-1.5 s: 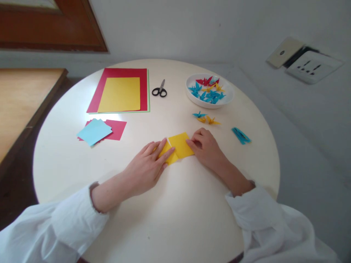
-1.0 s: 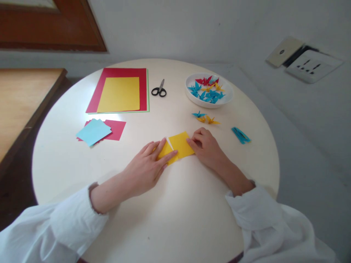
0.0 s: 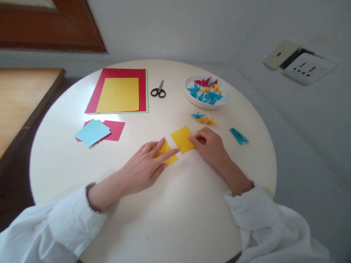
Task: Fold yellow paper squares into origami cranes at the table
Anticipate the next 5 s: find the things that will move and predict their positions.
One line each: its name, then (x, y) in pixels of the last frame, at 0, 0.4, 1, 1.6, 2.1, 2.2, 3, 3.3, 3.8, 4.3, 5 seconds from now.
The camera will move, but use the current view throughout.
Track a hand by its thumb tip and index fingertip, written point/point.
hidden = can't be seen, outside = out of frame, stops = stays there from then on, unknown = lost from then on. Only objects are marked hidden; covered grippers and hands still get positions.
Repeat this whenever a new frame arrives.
yellow paper square: (165, 153) (163, 154) (162, 145) (166, 142) (167, 156) (166, 156) (165, 150) stops
left hand: (163, 163)/(179, 151) (164, 161)/(167, 140) (159, 144)/(158, 150) (157, 146)/(159, 146) (155, 156)/(162, 158) (155, 158)/(162, 159) (157, 151)/(153, 159) (156, 150)/(152, 158) (156, 149)/(151, 159) (156, 149)/(151, 159) (154, 150)/(165, 143)
right hand: (191, 138)/(197, 143) (201, 129)/(207, 131) (183, 142)/(183, 130) (174, 143)/(174, 145) (175, 155)/(168, 159) (175, 157)/(168, 160) (171, 147)/(174, 153) stops

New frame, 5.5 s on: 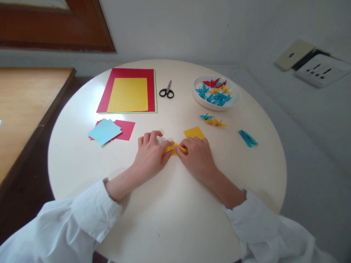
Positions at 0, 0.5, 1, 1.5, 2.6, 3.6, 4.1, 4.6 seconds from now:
left hand: (170, 150)/(172, 143) (173, 151)/(172, 143) (173, 151)/(171, 143) (172, 151)/(171, 143) (159, 153)/(170, 142) (172, 182)/(175, 159) (177, 172)/(175, 155) (168, 156)/(168, 145)
right hand: (178, 146)/(181, 151) (178, 145)/(180, 150) (178, 147)/(182, 146) (189, 147)/(189, 144) (178, 164)/(172, 157) (181, 163)/(173, 157) (182, 155)/(181, 147) (180, 154)/(181, 149)

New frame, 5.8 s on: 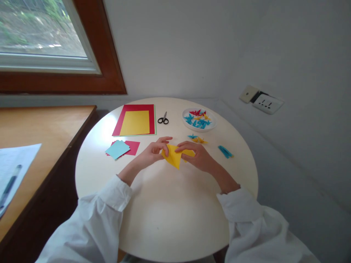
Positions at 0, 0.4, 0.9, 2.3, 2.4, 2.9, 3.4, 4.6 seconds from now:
yellow paper square: (173, 156) (172, 149) (172, 149) (173, 150) (172, 150) (170, 149) stops
left hand: (171, 157)/(168, 157) (163, 149)/(163, 150) (164, 153)/(166, 152) (172, 153)/(170, 153) (172, 153)/(170, 154) (170, 152)/(166, 153) stops
right hand: (181, 154)/(175, 152) (180, 150)/(178, 150) (179, 152)/(177, 152) (174, 153)/(178, 149) stops

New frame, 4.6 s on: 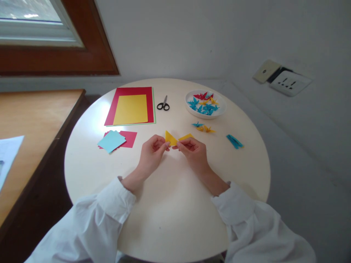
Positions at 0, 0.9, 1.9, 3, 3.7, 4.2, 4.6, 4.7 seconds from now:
yellow paper square: (171, 140) (170, 140) (170, 139) (174, 141) (173, 143) stops
left hand: (170, 142)/(166, 145) (170, 142)/(166, 145) (171, 143)/(165, 142) (176, 147)/(174, 148) (176, 148)/(172, 153) (173, 145)/(170, 150) (167, 142)/(167, 144) (168, 143)/(168, 146)

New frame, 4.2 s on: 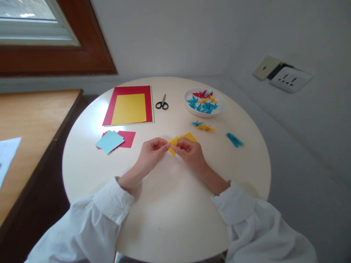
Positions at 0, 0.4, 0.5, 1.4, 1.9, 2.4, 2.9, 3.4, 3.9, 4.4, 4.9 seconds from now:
yellow paper square: (173, 145) (174, 143) (174, 143) (173, 145) (173, 150) (172, 150) (171, 153) (171, 153) (171, 151) (173, 150) (174, 148)
right hand: (173, 147)/(176, 150) (174, 144)/(176, 147) (175, 144)/(176, 146) (174, 143)/(176, 148) (175, 143)/(177, 146) (176, 143)/(177, 146) (175, 145)/(176, 147) (174, 145)/(176, 147) (177, 142)/(178, 145) (179, 141)/(179, 144) (183, 136)/(182, 141)

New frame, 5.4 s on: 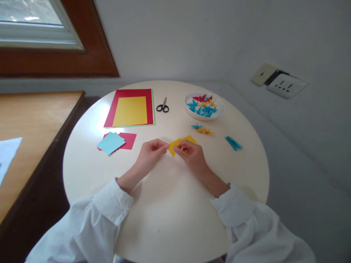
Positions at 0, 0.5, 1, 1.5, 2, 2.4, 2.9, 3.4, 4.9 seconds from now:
left hand: (170, 146)/(168, 151) (170, 147)/(168, 151) (171, 149)/(169, 154) (173, 150)/(171, 154) (171, 148)/(169, 152) (170, 146)/(169, 150) (170, 145)/(168, 146) (171, 146)/(172, 145) (170, 151)/(174, 140)
right hand: (175, 148)/(176, 151) (177, 146)/(177, 148) (175, 148)/(176, 150) (172, 150)/(176, 153) (175, 147)/(176, 150) (177, 145)/(177, 147) (177, 146)/(175, 148) (180, 141)/(177, 141) (176, 146)/(173, 145)

